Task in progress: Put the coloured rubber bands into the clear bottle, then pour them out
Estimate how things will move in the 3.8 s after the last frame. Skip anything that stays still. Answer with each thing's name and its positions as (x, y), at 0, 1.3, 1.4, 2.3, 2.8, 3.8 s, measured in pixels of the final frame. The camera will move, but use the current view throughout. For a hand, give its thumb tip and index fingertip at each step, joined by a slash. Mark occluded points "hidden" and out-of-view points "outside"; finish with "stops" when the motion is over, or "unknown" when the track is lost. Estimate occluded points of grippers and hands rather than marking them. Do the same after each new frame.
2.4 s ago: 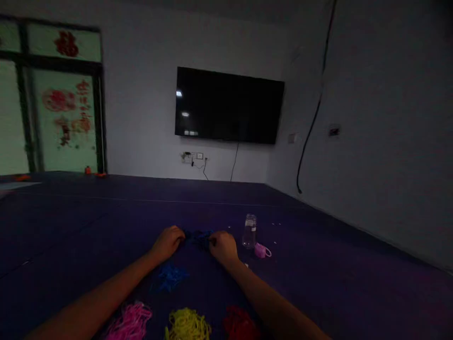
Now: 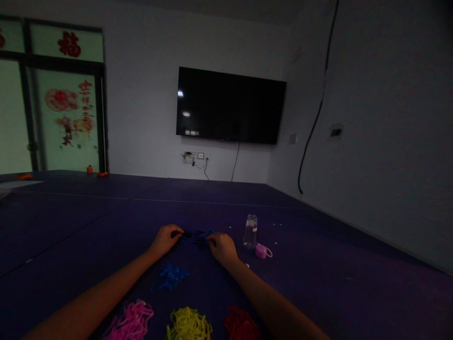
right hand: (212, 242)/(204, 240) (208, 243)/(202, 241) (208, 244)/(202, 242) (214, 247)/(203, 239) (217, 247)/(203, 238) (179, 268)/(179, 262)

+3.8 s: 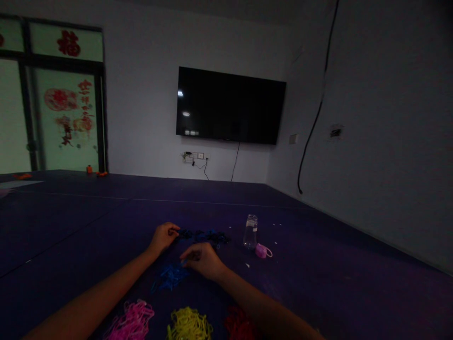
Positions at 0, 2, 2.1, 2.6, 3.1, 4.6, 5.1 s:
left hand: (178, 233)/(181, 231) (186, 237)/(190, 240) (187, 241)/(192, 242) (189, 243)/(193, 244) (185, 239)/(187, 245) (181, 233)/(184, 234) (184, 244)/(183, 242)
right hand: (180, 268)/(179, 261) (221, 245)/(220, 245) (221, 242)/(220, 244) (225, 239)/(223, 244) (219, 246)/(214, 245) (205, 243)/(202, 243) (195, 256)/(185, 256)

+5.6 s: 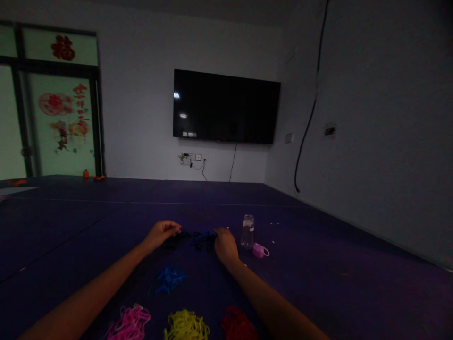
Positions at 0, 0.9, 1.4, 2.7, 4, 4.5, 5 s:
left hand: (179, 228)/(181, 230) (182, 241)/(187, 239) (182, 242)/(189, 239) (176, 230)/(181, 228) (177, 235)/(181, 238) (178, 236)/(183, 236) (176, 233)/(180, 234)
right hand: (219, 239)/(212, 232) (211, 242)/(205, 236) stops

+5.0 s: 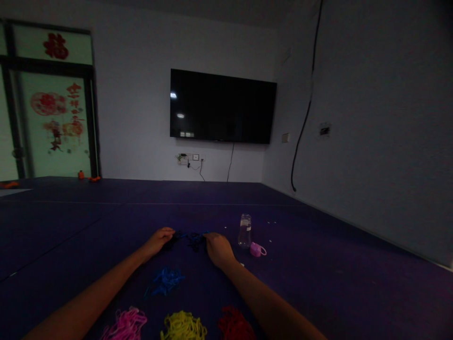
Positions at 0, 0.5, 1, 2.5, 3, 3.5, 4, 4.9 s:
left hand: (174, 234)/(178, 234) (178, 239)/(181, 235) (177, 240)/(182, 238) (172, 278)/(171, 273) (181, 235)/(185, 233) (181, 240)/(184, 237) (178, 239)/(182, 239) (177, 238)/(181, 241)
right hand: (209, 241)/(202, 237) (208, 241)/(202, 241) (208, 242)/(201, 241) (208, 241)/(201, 237) (207, 241)/(201, 239) (179, 297)/(193, 271) (168, 298)/(190, 279) (220, 243)/(213, 227)

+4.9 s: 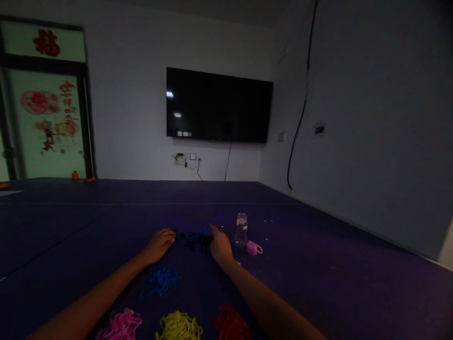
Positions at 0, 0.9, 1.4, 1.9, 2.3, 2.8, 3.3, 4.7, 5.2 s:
left hand: (174, 239)/(178, 241) (175, 239)/(171, 252) (166, 233)/(161, 239) (169, 229)/(170, 232) (186, 248)/(193, 244) (184, 245)/(190, 245) (184, 249)/(191, 244) (183, 246)/(190, 244) (180, 240)/(179, 243)
right hand: (218, 242)/(210, 226) (214, 238)/(205, 232) (177, 295)/(196, 272) (179, 299)/(197, 274) (210, 237)/(204, 233) (215, 244)/(204, 231) (213, 243)/(203, 237) (214, 237)/(209, 235) (208, 236)/(204, 236)

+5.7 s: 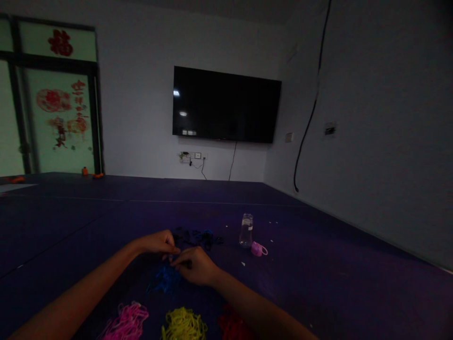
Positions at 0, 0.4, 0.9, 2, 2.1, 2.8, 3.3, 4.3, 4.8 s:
black and blue rubber bands: (197, 238) (197, 238) (197, 238) (196, 239) (196, 238) (187, 237) (190, 238) (187, 237) (185, 236)
left hand: (181, 254)/(168, 263) (162, 276)/(161, 268) (155, 284)/(158, 283) (183, 225)/(181, 235) (188, 234)/(190, 237) (175, 227)/(177, 229) (176, 226)/(175, 236) (172, 223)/(175, 231) (172, 221)/(177, 226)
right hand: (178, 270)/(167, 271) (187, 263)/(172, 266) (183, 274)/(183, 280) (212, 237)/(205, 235) (211, 240)/(204, 236) (198, 246)/(191, 242) (203, 240)/(199, 239) (198, 247)/(193, 248) (193, 243)/(185, 247)

